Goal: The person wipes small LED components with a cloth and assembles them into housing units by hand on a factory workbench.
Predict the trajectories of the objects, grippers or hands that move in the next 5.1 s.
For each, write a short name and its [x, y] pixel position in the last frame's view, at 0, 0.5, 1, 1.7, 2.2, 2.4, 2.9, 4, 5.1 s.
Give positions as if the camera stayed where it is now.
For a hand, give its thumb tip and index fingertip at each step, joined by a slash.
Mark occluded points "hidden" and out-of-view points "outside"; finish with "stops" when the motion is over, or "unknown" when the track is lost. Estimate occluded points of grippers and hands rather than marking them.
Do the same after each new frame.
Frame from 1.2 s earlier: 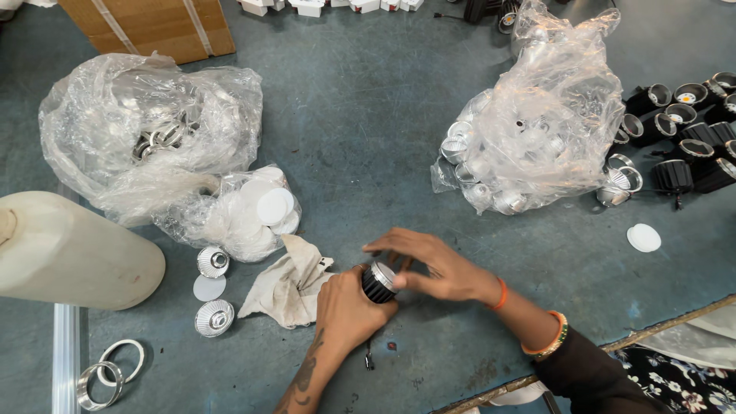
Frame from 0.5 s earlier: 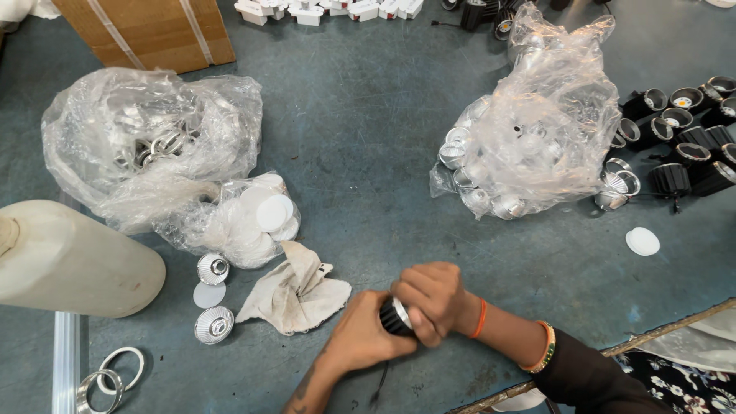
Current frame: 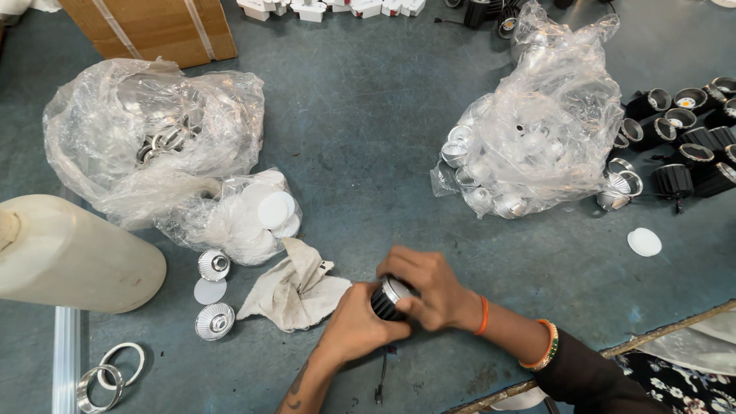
black finned LED housing with wire: [388, 301] [384, 290] [390, 300] [393, 303] [374, 286] [389, 305] [380, 290] [382, 294] [367, 292]
silver reflector with retaining ring: [397, 291] hidden hidden hidden [381, 277] [398, 299] [388, 281] [390, 288] [377, 281]
left hand: [404, 329]/[393, 312] [392, 296]/[378, 280] [405, 311]/[389, 297] [404, 317]/[392, 298] [390, 300]/[372, 285] [404, 323]/[387, 305] [397, 312]/[379, 295] [393, 306]/[374, 292] [384, 308]/[364, 292]
right hand: [402, 298]/[389, 280] [379, 274]/[384, 273] [389, 289]/[393, 282] [393, 293]/[400, 282] [397, 293]/[382, 259] [390, 306]/[392, 280] [392, 287]/[389, 269] [377, 274]/[384, 266] [389, 297]/[362, 264]

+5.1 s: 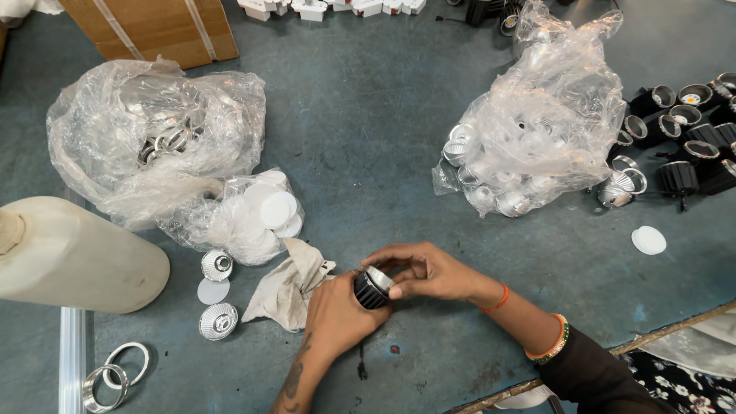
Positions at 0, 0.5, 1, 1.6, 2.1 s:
black finned LED housing with wire: [369, 291] [365, 285] [370, 290] [344, 284] [358, 278]
silver reflector with retaining ring: [379, 279] [383, 261] [396, 245] [405, 253] hidden
left hand: [386, 306]/[366, 291] [390, 307]/[372, 302] [400, 313]/[382, 295] [374, 303]/[369, 290] [382, 280]/[381, 287]
right hand: [392, 296]/[365, 263] [393, 255]/[369, 249] [401, 240]/[381, 229] [393, 252]/[397, 239] [392, 272]/[381, 259]

